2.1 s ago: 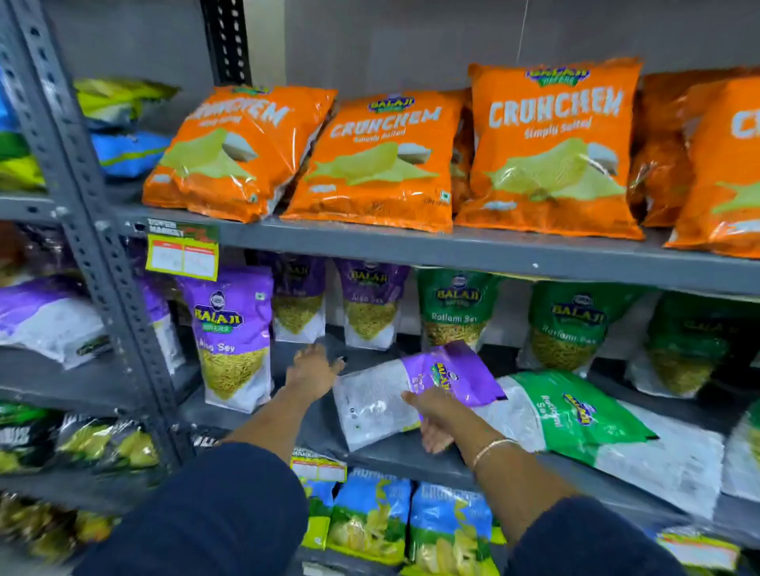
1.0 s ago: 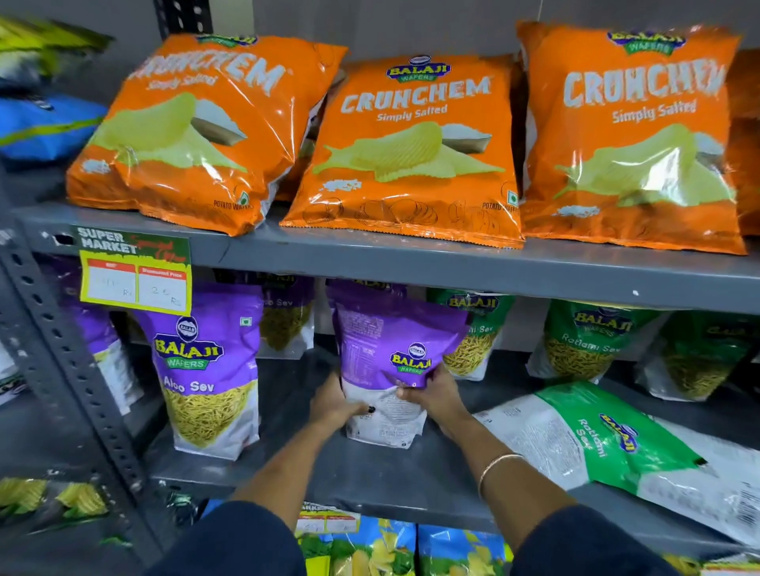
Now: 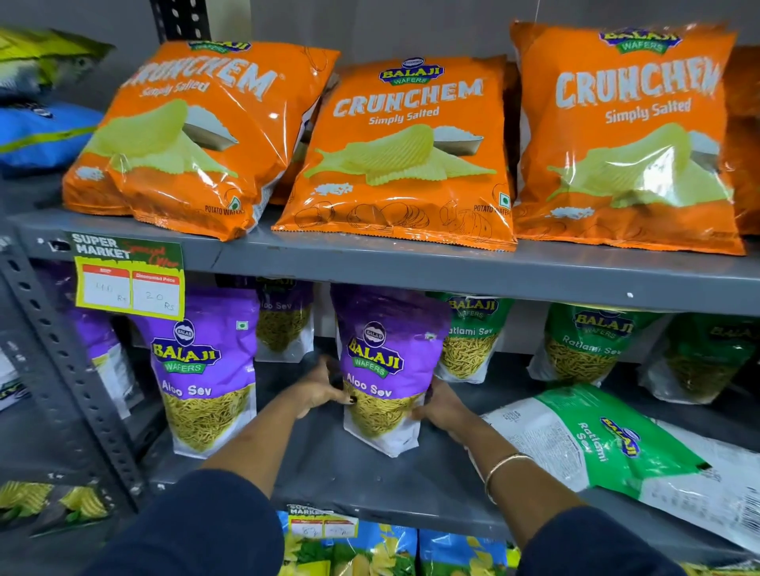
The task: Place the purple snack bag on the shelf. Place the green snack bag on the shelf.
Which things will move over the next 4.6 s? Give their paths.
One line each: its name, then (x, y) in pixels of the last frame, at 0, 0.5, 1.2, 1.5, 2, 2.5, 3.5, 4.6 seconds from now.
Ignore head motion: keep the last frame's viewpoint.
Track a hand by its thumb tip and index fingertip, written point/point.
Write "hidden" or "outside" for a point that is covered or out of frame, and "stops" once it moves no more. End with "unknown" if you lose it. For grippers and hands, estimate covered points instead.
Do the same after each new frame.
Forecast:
green Ratlami Sev snack bag: (582, 445) (582, 445) (555, 446) (559, 448) (522, 385) (504, 393) (503, 403) (518, 408)
green Ratlami Sev snack bag: (695, 481) (695, 481) (695, 481) (695, 481) (695, 481) (695, 481) (695, 481) (679, 466)
left hand: (352, 409)/(343, 369) (367, 413)/(361, 380) (499, 408)/(482, 401) (517, 438)/(471, 407) (498, 449)/(448, 385) (456, 439)/(465, 410) (454, 446)/(453, 404) unknown
right hand: (413, 420)/(414, 381) (394, 415)/(409, 372) (553, 459)/(575, 513) (543, 449)/(536, 471) (524, 436)/(540, 403) (538, 447)/(555, 431) (522, 461)/(515, 423) (575, 457)/(574, 422)

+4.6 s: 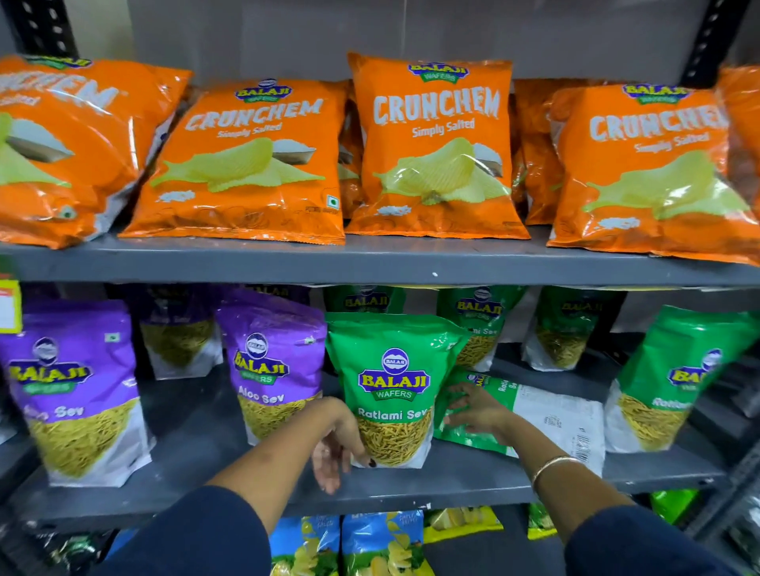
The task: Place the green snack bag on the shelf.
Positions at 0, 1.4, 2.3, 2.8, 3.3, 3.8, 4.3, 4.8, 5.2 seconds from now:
green Ratlami Sev snack bag: (522, 418) (567, 366) (556, 368) (554, 362) (557, 362) (589, 385) (578, 385) (560, 382) (543, 388)
right hand: (451, 426)/(455, 396) (553, 394)/(550, 372) (544, 415)/(543, 378) (561, 406)/(557, 374) (551, 408)/(550, 373) (586, 341)/(614, 321) (594, 311)/(610, 307) (553, 427)/(570, 396) (560, 356)/(592, 332)

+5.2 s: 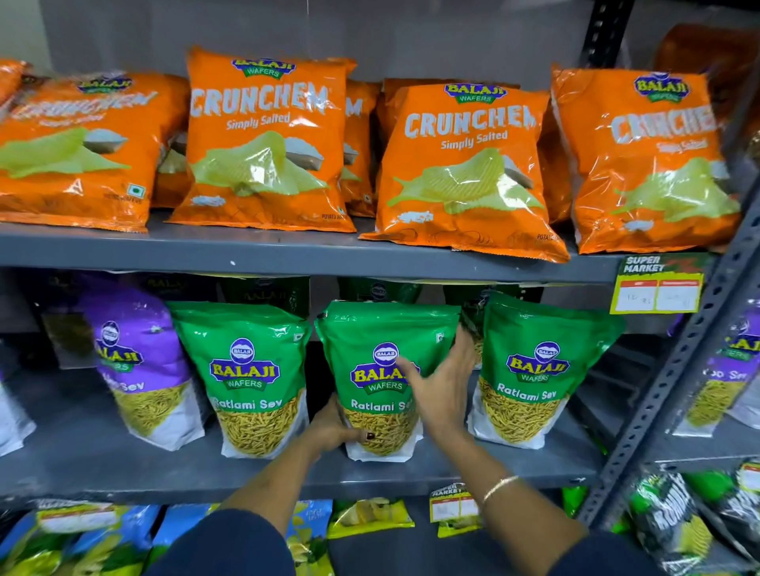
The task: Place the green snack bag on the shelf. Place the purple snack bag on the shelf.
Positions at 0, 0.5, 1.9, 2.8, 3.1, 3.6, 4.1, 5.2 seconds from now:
purple Aloo Sev snack bag: (137, 366) (137, 366) (137, 366) (137, 366) (137, 366) (137, 366) (137, 366) (72, 379)
green Ratlami Sev snack bag: (384, 380) (380, 379) (399, 378) stops
left hand: (370, 436)/(342, 391) (370, 433)/(341, 392) (459, 480)/(457, 490) (327, 465)/(315, 472) (250, 441)/(218, 413) (242, 438)/(222, 398) (163, 455)/(155, 465) (59, 444)/(70, 402)
right hand: (395, 348)/(445, 326) (394, 298)/(407, 297) (509, 465)/(532, 473) (377, 477)/(403, 485) (274, 436)/(307, 399) (248, 306)/(269, 291) (162, 405)/(159, 393) (77, 301)/(88, 292)

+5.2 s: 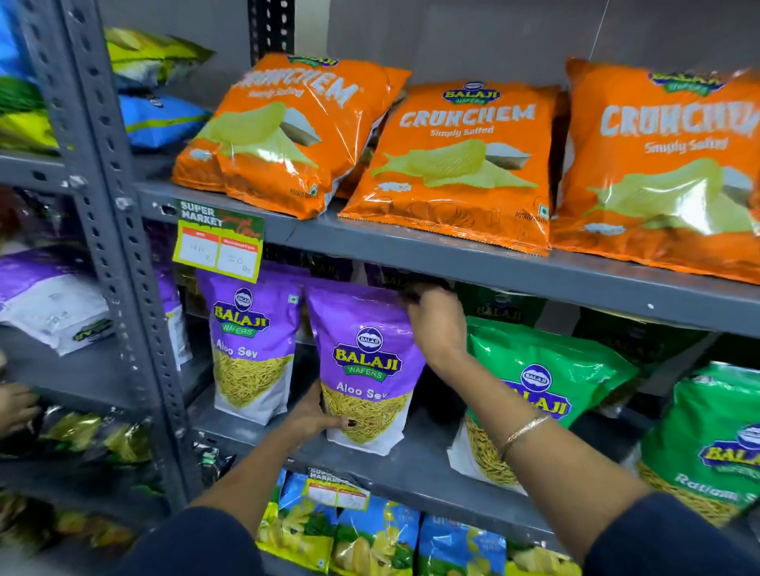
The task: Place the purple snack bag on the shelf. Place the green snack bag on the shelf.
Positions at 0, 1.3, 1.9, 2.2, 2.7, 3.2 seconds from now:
green Ratlami Sev snack bag: (528, 404) (528, 404) (500, 406) (506, 408) (506, 406) (497, 404)
left hand: (360, 430)/(331, 381) (373, 480)/(359, 486) (479, 469)/(446, 411) (485, 466)/(450, 409) (497, 471)/(460, 412) (556, 532)/(525, 524)
right hand: (407, 302)/(406, 294) (473, 517)/(482, 519) (539, 387)/(585, 366) (549, 338)/(550, 330) (518, 472)/(542, 439) (681, 551)/(699, 553)

